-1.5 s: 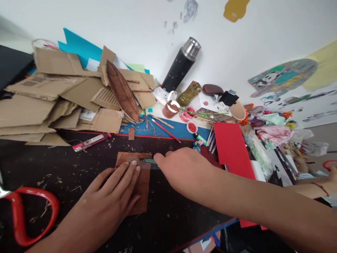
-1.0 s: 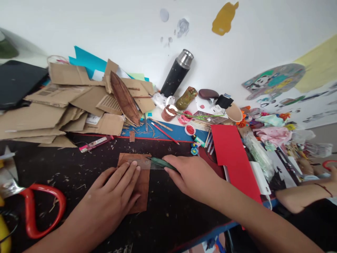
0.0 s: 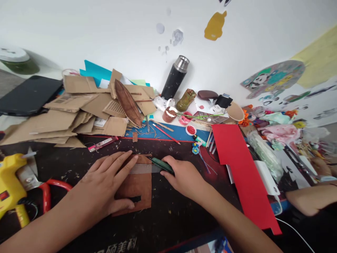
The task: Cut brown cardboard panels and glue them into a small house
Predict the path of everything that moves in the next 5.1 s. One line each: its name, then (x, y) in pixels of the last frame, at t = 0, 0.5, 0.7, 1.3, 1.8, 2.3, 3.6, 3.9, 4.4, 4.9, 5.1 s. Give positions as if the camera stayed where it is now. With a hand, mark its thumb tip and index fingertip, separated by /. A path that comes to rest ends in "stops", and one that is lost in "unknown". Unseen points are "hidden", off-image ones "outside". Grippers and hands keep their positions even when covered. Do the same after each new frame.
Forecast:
brown cardboard panel: (136, 183) (136, 184) (139, 185) (150, 184) (151, 179) (150, 160) (150, 156) stops
green utility knife: (162, 165) (162, 165) (164, 163) (172, 154) (175, 151) (173, 148) (149, 170) (147, 170) (145, 169) (146, 173) (144, 172)
clear plastic ruler: (144, 169) (145, 168) (147, 165) (158, 153) (159, 151) hidden (171, 163) stops
left hand: (135, 195)/(139, 156) (126, 201)/(135, 159) (121, 186)/(132, 158) (133, 193)/(147, 168) (136, 198)/(145, 165) (142, 184)/(139, 153) (140, 176)/(133, 154) stops
right hand: (163, 173)/(162, 165) (163, 173)/(162, 164) (164, 169)/(164, 161) (171, 161)/(172, 154) (173, 157)/(174, 152) (169, 154)/(169, 150) (153, 180)/(147, 165) (152, 181)/(147, 166) (156, 183)/(149, 164) (156, 192)/(149, 168) (156, 190)/(149, 168)

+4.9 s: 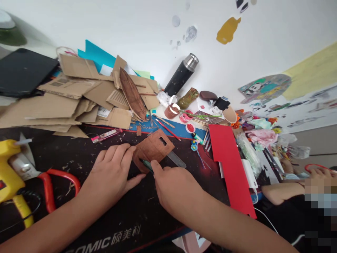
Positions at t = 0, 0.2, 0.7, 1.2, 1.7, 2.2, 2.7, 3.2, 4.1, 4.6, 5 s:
brown cardboard panel: (153, 150) (153, 150) (153, 150) (153, 150) (153, 150) (152, 150) (153, 151) (153, 150) (151, 152) (148, 154) (149, 156)
green utility knife: (148, 166) (147, 165) (151, 166) (149, 163) (147, 162) (146, 161) (147, 163) (150, 168) (179, 154) (177, 157) (184, 156)
clear plastic ruler: (175, 159) (175, 159) (175, 159) (175, 159) (175, 159) (175, 159) (175, 159) (175, 159) (172, 155) (170, 157) (173, 152)
left hand: (141, 169)/(137, 149) (141, 169)/(135, 148) (142, 169)/(136, 148) (142, 169)/(135, 148) (142, 169)/(135, 148) (141, 169)/(134, 147) (141, 169)/(136, 147) (142, 169)/(135, 147) (140, 168)/(139, 147) (128, 166)/(139, 147) (127, 167)/(141, 147)
right hand: (159, 184)/(151, 161) (159, 182)/(152, 161) (162, 178)/(155, 163) (158, 175)/(152, 161) (158, 174)/(152, 161) (159, 177)/(151, 159) (160, 180)/(152, 161) (165, 187)/(156, 166) (173, 159)/(172, 153) (174, 164)/(178, 159) (184, 164)/(187, 164)

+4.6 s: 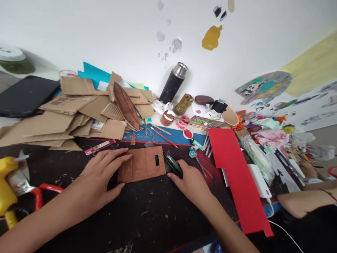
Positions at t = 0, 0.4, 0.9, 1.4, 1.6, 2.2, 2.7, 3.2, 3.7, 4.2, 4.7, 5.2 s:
green utility knife: (174, 165) (182, 164) (168, 170) (162, 160) (161, 163) (164, 160) (165, 162) stops
clear plastic ruler: (167, 165) (171, 160) (143, 167) (143, 165) (142, 166) (140, 165) (141, 166) stops
left hand: (122, 177)/(132, 157) (121, 178)/(134, 156) (120, 171)/(121, 160) (127, 180)/(135, 169) (123, 180)/(135, 169) (115, 187)/(134, 171) (113, 190)/(135, 172) (115, 191)/(136, 171) (114, 191)/(138, 170) (118, 191)/(139, 169) (126, 189)/(141, 165) (114, 191)/(138, 169)
right hand: (172, 173)/(176, 167) (182, 172)/(186, 172) (170, 179)/(174, 179) (159, 165)/(159, 159) (157, 173)/(158, 163) (160, 169)/(161, 159) (160, 170)/(162, 163) (160, 169)/(162, 163) (162, 167)/(163, 163) stops

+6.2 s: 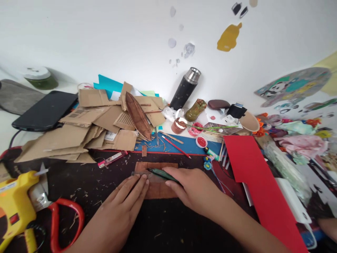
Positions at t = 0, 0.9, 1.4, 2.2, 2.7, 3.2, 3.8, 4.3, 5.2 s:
green utility knife: (163, 174) (156, 175) (156, 174) stops

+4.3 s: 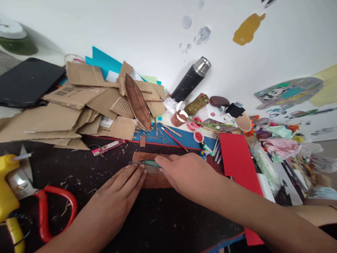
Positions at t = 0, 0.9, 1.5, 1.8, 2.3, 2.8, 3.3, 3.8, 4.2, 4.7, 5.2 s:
brown cardboard panel: (153, 171) (152, 171) (153, 171) (152, 172) (150, 173) (140, 162) (153, 171) stops
green utility knife: (153, 164) (152, 163) (150, 163) (148, 164) (145, 165) (139, 164) (151, 164) (153, 163) stops
clear plastic ruler: (151, 169) (151, 169) (151, 169) (150, 169) (140, 165) (135, 164) (151, 168) stops
right hand: (168, 169)/(161, 162) (169, 169)/(161, 165) (168, 168)/(159, 163) (165, 168)/(158, 162) (160, 171)/(155, 165) (154, 181)/(150, 178) (166, 167)/(161, 164) (167, 167)/(162, 164) (172, 167)/(165, 164) (169, 167)/(163, 163) (170, 168)/(162, 163)

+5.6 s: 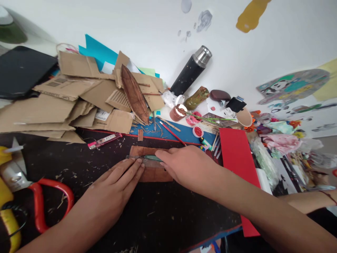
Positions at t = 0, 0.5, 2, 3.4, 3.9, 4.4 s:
right hand: (168, 161)/(160, 157) (167, 162)/(161, 158) (163, 161)/(159, 156) stops

